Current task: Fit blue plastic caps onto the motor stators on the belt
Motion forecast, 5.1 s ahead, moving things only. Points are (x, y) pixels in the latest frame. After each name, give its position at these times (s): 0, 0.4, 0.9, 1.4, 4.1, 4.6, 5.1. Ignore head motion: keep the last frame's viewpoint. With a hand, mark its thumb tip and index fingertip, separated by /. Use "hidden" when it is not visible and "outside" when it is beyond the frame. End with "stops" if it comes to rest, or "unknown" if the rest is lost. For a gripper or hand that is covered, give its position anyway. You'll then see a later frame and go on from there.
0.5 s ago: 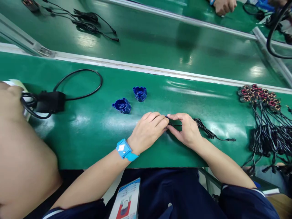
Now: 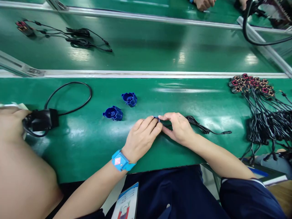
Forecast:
motor stator with black cable: (159, 122) (160, 122) (153, 121) (154, 120) hidden hidden hidden
left hand: (157, 129)/(161, 125) (157, 129)/(164, 122) (156, 130)/(149, 112) (157, 129)/(149, 113) unknown
right hand: (161, 126)/(162, 120) (161, 125)/(162, 119) (157, 130)/(158, 118) (156, 131)/(158, 114) (291, 92)/outside (183, 78)/(182, 74) (156, 53)/(152, 33)

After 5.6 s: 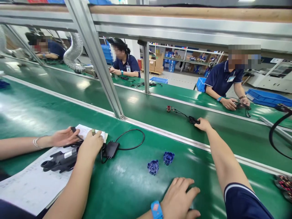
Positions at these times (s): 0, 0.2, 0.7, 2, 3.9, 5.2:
blue plastic cap: (169, 158) (169, 158) (169, 158) (169, 158) (185, 188) (189, 205)
pair of motor stators with black cables: (169, 109) (171, 109) (190, 122) (182, 151) (181, 149) (181, 149)
motor stator with black cable: hidden hidden hidden hidden outside (193, 204)
left hand: outside/(199, 190) (199, 217)/(199, 191) (192, 205)/(196, 187) (195, 210)/(199, 191) (192, 202)/(184, 198) outside/(191, 205)
right hand: (196, 124)/(197, 121) (197, 124)/(197, 118) (219, 144)/(217, 135) (183, 157)/(177, 147) outside outside/(204, 200)

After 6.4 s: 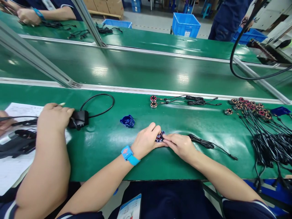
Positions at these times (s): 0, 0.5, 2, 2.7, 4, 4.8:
blue plastic cap: (160, 137) (160, 138) (161, 132) (160, 133) (157, 153) (155, 156)
blue plastic cap: (128, 122) (128, 122) (128, 122) (128, 122) (128, 122) (154, 133)
motor stator with black cable: (160, 137) (160, 137) (163, 134) (160, 132) (157, 152) (155, 155)
motor stator with black cable: (229, 112) (229, 112) (229, 112) (229, 112) (229, 112) (201, 113)
left hand: (168, 143)/(158, 136) (164, 139)/(158, 136) (161, 140)/(167, 133) (162, 141)/(160, 127) (160, 143)/(153, 137) (160, 137)/(159, 128)
right hand: (166, 141)/(163, 137) (168, 143)/(164, 140) (165, 139)/(166, 132) (163, 138)/(166, 130) (173, 150)/(169, 139) (200, 116)/(196, 112)

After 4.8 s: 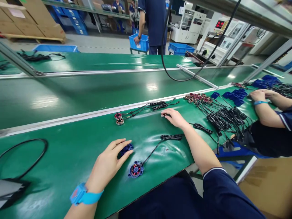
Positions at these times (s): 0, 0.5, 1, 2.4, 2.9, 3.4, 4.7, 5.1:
blue plastic cap: (125, 150) (125, 150) (128, 150) (132, 149) (131, 149) (130, 145) (129, 149) (126, 149)
motor stator with black cable: (164, 114) (151, 125) (126, 147) (130, 148) (130, 148) (128, 145) (127, 149) (125, 149)
left hand: (132, 150)/(131, 142) (135, 152)/(127, 137) (138, 153)/(128, 134) (137, 154)/(129, 130) (136, 154)/(131, 133) (136, 152)/(132, 150) (137, 150)/(128, 147) (135, 150)/(126, 145)
right hand: (166, 116)/(162, 114) (153, 128)/(152, 122) (135, 149)/(130, 142) (140, 145)/(137, 144) (143, 148)/(135, 141) (146, 139)/(142, 137) (136, 149)/(139, 151) (135, 150)/(134, 148)

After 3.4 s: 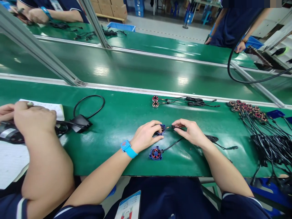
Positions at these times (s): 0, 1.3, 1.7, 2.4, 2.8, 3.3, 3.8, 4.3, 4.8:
blue plastic cap: (160, 130) (158, 132) (157, 131) (156, 130) (159, 126) (160, 127) (157, 128) (157, 129) (153, 140)
motor stator with black cable: (161, 129) (158, 131) (157, 131) (156, 129) (161, 130) (162, 128) (157, 128) (157, 129) (153, 139)
left hand: (162, 137)/(160, 134) (163, 136)/(157, 130) (162, 135)/(157, 128) (160, 135)/(158, 125) (161, 133)/(161, 129) (161, 136)/(163, 133) (160, 134)/(155, 124) (159, 135)/(156, 129) (160, 161)/(154, 142)
right hand: (176, 130)/(172, 127) (164, 135)/(166, 138) (163, 135)/(162, 134) (162, 133)/(159, 129) (162, 134)/(160, 128) (164, 133)/(165, 127) (161, 133)/(162, 127) (161, 133)/(158, 125) (192, 146)/(192, 121)

